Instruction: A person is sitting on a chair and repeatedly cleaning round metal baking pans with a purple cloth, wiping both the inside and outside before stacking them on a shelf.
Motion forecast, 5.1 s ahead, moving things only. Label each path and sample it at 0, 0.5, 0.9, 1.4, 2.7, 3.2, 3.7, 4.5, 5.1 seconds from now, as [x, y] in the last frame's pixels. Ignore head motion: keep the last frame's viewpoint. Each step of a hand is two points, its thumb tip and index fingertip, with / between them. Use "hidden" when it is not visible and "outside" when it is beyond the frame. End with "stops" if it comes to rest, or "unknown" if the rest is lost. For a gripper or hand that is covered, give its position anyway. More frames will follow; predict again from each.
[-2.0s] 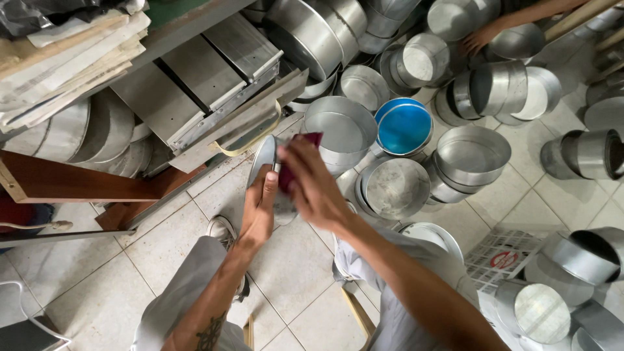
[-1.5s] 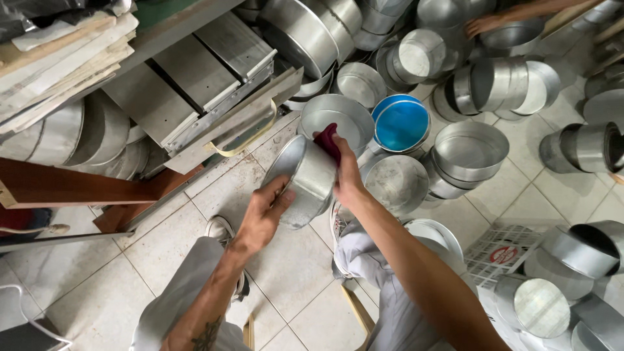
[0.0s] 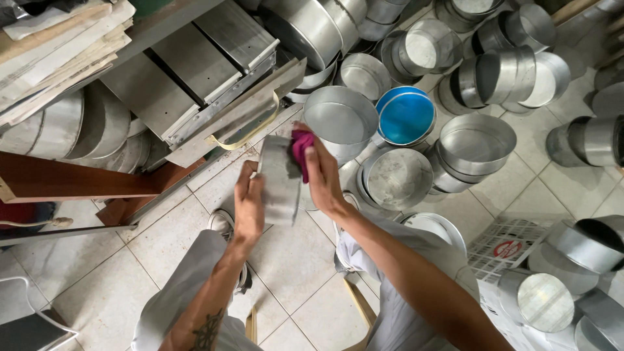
round metal baking pan: [280, 179] [285, 183] [279, 178] [297, 193] [287, 177] [284, 177] [287, 178] [287, 188] [294, 163]
purple cloth: [302, 150] [310, 149] [297, 156] [316, 160] [314, 167] [316, 171] [307, 157] [290, 156] [284, 207]
left hand: [261, 173]/[272, 170] [257, 173]/[272, 175] [262, 170]/[271, 178] [280, 182]/[284, 194] [257, 166]/[253, 143] [262, 165]/[255, 139] [264, 169]/[258, 141] [267, 174]/[263, 147] [271, 182]/[261, 137]
right hand: [313, 148]/[300, 125] [317, 154]/[311, 123] [306, 165]/[295, 131] [309, 156]/[309, 123] [336, 133]/[316, 144] [310, 146]/[312, 146] [311, 166]/[308, 144] [284, 178]/[267, 168] [284, 214]/[265, 189]

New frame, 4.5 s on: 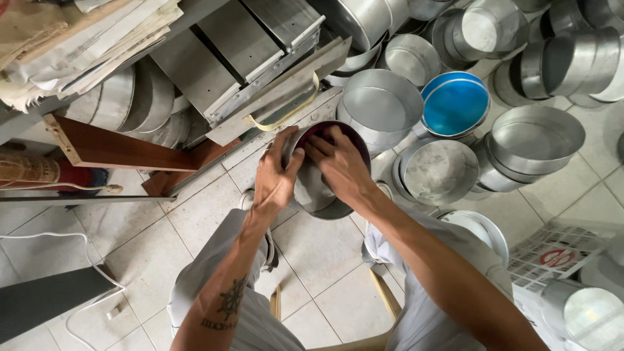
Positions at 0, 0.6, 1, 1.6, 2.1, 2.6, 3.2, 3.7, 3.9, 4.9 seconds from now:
round metal baking pan: [322, 172] [331, 146] [317, 147] [307, 144] [301, 144] [310, 150] [303, 146] [313, 146] [310, 150] [302, 159]
purple cloth: [327, 139] [317, 190] [314, 167] [307, 175] [307, 185] [308, 196] [309, 189] [301, 201] [304, 206] [328, 194]
left hand: [304, 156]/[301, 129] [308, 164]/[300, 118] [297, 159]/[286, 111] [283, 152]/[270, 107] [274, 137]/[267, 105] [289, 154]/[279, 118] [275, 140]/[270, 107] [285, 156]/[278, 112] [284, 155]/[280, 111] [270, 140]/[261, 113]
right hand: [319, 162]/[302, 150] [317, 197]/[300, 171] [324, 180]/[314, 176] [319, 201]/[302, 179] [321, 200]/[309, 190] [315, 209]/[308, 197] [320, 202]/[309, 189] [306, 214]/[290, 188] [310, 216]/[296, 192] [329, 203]/[328, 195]

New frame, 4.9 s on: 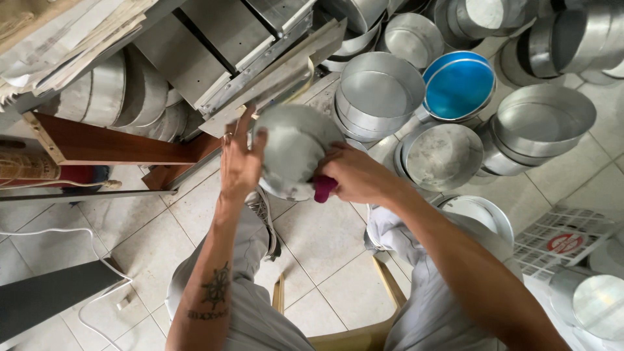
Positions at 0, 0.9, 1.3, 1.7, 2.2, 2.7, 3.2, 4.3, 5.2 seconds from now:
round metal baking pan: [295, 151] [311, 162] [299, 152] [294, 154] [289, 141] [290, 142] [289, 139] [311, 154] [302, 151]
purple cloth: [324, 186] [352, 113] [319, 143] [306, 151] [368, 115] [362, 120] [368, 106] [347, 124] [326, 129]
left hand: [262, 134]/[252, 105] [318, 163]/[320, 155] [299, 135]/[292, 121] [290, 122]/[296, 120] [286, 131]/[287, 131] [280, 136]/[283, 127] [281, 132]/[286, 128] [315, 145]/[303, 123] [297, 133]/[285, 117]
right hand: [324, 196]/[323, 188] [351, 101]/[348, 95] [303, 157]/[297, 125] [305, 175]/[288, 128] [385, 79]/[378, 87] [381, 104]/[366, 79] [373, 95]/[381, 73] [348, 102]/[339, 88] [331, 129]/[328, 98]

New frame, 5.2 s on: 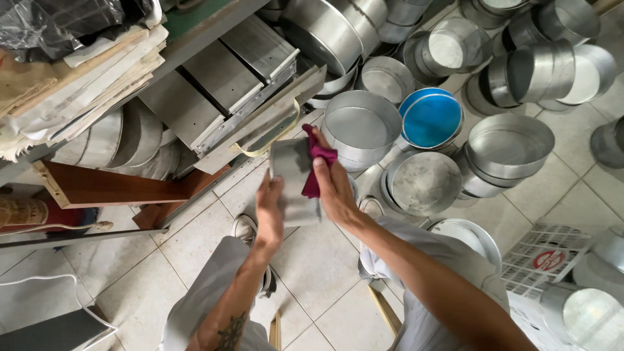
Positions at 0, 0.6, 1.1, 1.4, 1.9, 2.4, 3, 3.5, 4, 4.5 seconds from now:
round metal baking pan: [296, 182] [303, 197] [319, 202] [318, 205] [301, 202] [307, 207] [298, 191] [287, 184] [298, 181] [290, 174]
purple cloth: [318, 162] [310, 182] [352, 159] [336, 168] [341, 169] [343, 163] [342, 146] [287, 169] [310, 160] [305, 167]
left hand: [291, 166]/[280, 151] [312, 182]/[312, 171] [287, 204]/[301, 208] [291, 200]/[298, 200] [263, 174]/[266, 183] [270, 176]/[274, 189] [290, 185]/[277, 167] [273, 165]/[266, 153] [286, 171]/[297, 180] [276, 180]/[276, 153]
right hand: [322, 161]/[319, 134] [303, 191]/[298, 156] [334, 146]/[332, 165] [316, 157]/[326, 186] [325, 153]/[339, 184] [325, 150]/[338, 178] [367, 125]/[340, 114] [291, 204]/[277, 167] [320, 164]/[307, 139] [314, 186]/[304, 157]

